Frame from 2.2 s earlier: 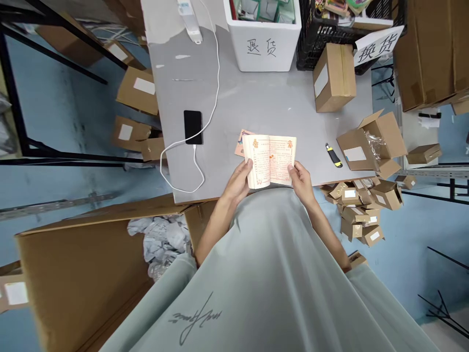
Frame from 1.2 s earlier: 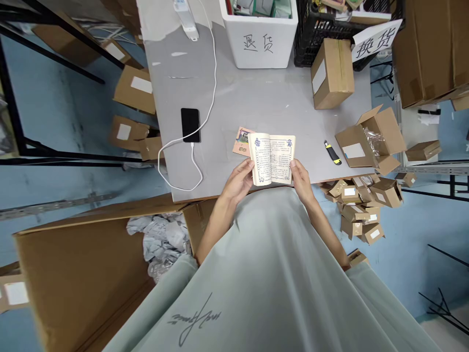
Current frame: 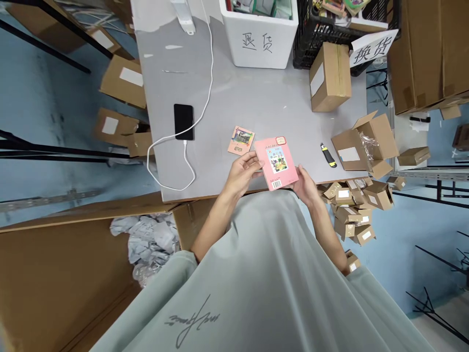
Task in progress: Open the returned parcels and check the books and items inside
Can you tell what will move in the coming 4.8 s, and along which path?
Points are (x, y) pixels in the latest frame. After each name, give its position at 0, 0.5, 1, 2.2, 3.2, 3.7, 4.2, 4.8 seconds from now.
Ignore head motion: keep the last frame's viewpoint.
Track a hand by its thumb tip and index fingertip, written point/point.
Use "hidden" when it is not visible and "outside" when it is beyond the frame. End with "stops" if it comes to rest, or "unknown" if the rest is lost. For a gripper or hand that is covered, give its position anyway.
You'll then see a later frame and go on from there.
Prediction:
pink-backed book with pale blue illustrated cover: (276, 162) (283, 159) (308, 123) outside outside outside outside hidden
peach book with tree picture: hidden (259, 150) (259, 150) (264, 153) (287, 151) (313, 138) (315, 139) (314, 144)
left hand: (267, 162)/(264, 155) (293, 152)/(290, 149) (323, 120)/(314, 114) (260, 160)/(253, 160) (285, 158)/(281, 158) (305, 143)/(298, 138) (306, 143)/(299, 136) (322, 153)/(308, 147)
right hand: (291, 165)/(285, 169) (295, 166)/(291, 162) (332, 125)/(323, 128) (284, 147)/(281, 147) (298, 154)/(295, 151) (328, 141)/(320, 141) (331, 142)/(321, 142) (325, 152)/(311, 150)

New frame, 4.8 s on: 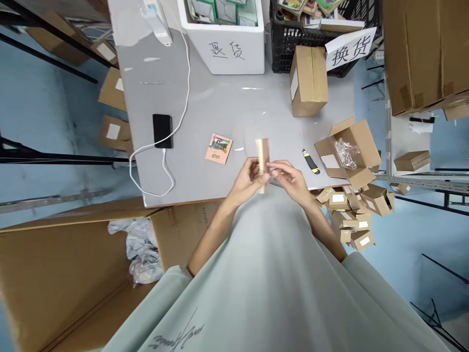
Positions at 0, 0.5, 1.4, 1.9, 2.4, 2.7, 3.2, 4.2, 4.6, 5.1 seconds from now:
peach book with tree picture: (263, 162) (256, 165) (275, 166) (272, 163) (273, 164) (271, 164) (268, 164) (266, 161) (272, 161) (280, 173)
left hand: (268, 174)/(264, 163) (246, 158)/(250, 160) (262, 161)/(259, 168) (249, 157)/(246, 165) (251, 157)/(248, 165) (252, 159)/(249, 166) (253, 158)/(251, 166) (273, 167)/(267, 168) (265, 163)/(263, 161) (270, 177)/(264, 178)
right hand: (272, 173)/(264, 168) (271, 170)/(274, 164) (289, 158)/(267, 156) (295, 153)/(274, 152) (302, 153)/(279, 152) (302, 153)/(275, 153) (290, 161)/(276, 157) (267, 184)/(272, 157) (282, 167)/(263, 166) (281, 174)/(283, 170)

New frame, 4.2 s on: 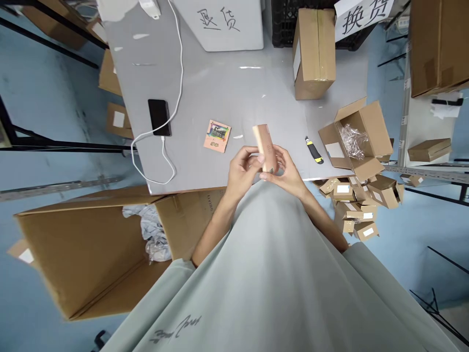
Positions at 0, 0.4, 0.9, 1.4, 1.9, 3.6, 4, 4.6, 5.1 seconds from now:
peach book with tree picture: (265, 149) (272, 149) (280, 163) (277, 147) (296, 91) outside outside outside hidden
peach book with dark green picture: (217, 136) (217, 136) (217, 136) (217, 136) (217, 136) (221, 145) (244, 158) (262, 146) (267, 148)
left hand: (266, 155)/(262, 157) (259, 152)/(258, 149) (264, 167)/(259, 168) (275, 144)/(272, 146) (312, 70)/(303, 60) (222, 150)/(218, 147) (238, 157)/(238, 143) (254, 146)/(255, 146) (258, 151)/(257, 141)
right hand: (260, 175)/(268, 145) (276, 156)/(258, 154) (277, 163)/(280, 160) (291, 145)/(291, 139) (329, 75)/(325, 78) (225, 151)/(227, 149) (248, 159)/(247, 158) (276, 146)/(276, 140) (284, 148)/(282, 142)

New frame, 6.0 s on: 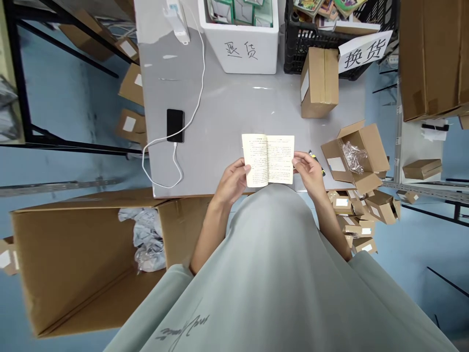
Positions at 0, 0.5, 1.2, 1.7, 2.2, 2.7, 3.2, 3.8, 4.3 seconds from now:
peach book with dark green picture: (268, 159) (266, 162) (264, 168) (254, 168) (257, 167) (267, 163) (282, 156) (302, 145) (323, 93)
left hand: (251, 165)/(253, 167) (248, 172)/(257, 165) (249, 176)/(258, 168) (242, 169)/(265, 163) (237, 167)/(265, 166) (259, 167)/(267, 166) (267, 160)/(267, 162) (295, 153)/(285, 138) (325, 92)/(316, 93)
right hand: (292, 159)/(289, 155) (288, 165)/(286, 159) (283, 172)/(280, 166) (255, 190)/(246, 183) (258, 189)/(249, 184) (278, 174)/(275, 166) (304, 161)/(299, 157) (313, 153)/(310, 148) (334, 99)/(328, 100)

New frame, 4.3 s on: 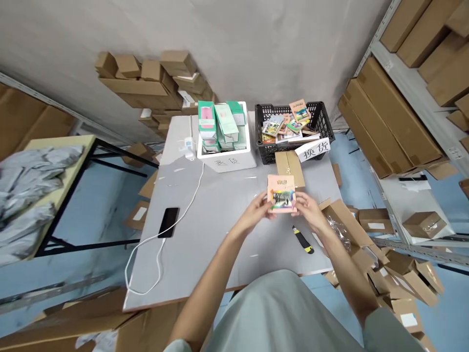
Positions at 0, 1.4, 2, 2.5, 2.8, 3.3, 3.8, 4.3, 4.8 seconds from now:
open cardboard box with plastic wrap: (341, 231) (341, 234) (331, 231) (371, 303) (387, 346) outside outside (468, 347) hidden
left hand: (279, 199)/(278, 192) (322, 226)/(322, 225) (309, 225)/(312, 218) (340, 305)/(343, 278) (352, 334)/(353, 307) outside unknown
right hand: (291, 199)/(291, 193) (364, 265)/(358, 259) (337, 251)/(347, 248) (381, 347)/(380, 334) outside outside outside outside/(434, 346) (350, 275)/(344, 263)

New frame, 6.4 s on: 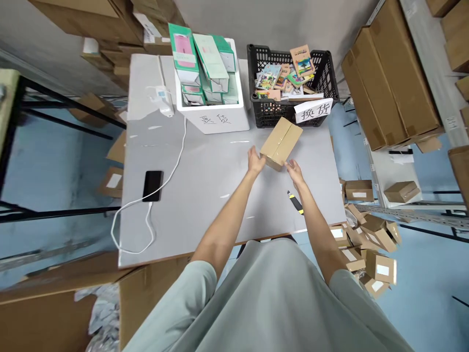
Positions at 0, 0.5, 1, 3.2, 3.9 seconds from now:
sealed cardboard parcel with white label: (281, 143) (255, 186) (241, 207) (244, 203) (244, 203)
left hand: (265, 156)/(260, 148) (250, 218)/(249, 210) (214, 210)/(213, 201) (245, 183)/(234, 170) (287, 102)/(286, 101)
right hand: (281, 161)/(286, 158) (262, 205)/(271, 192) (247, 229)/(264, 209) (281, 187)/(280, 182) (313, 110)/(307, 109)

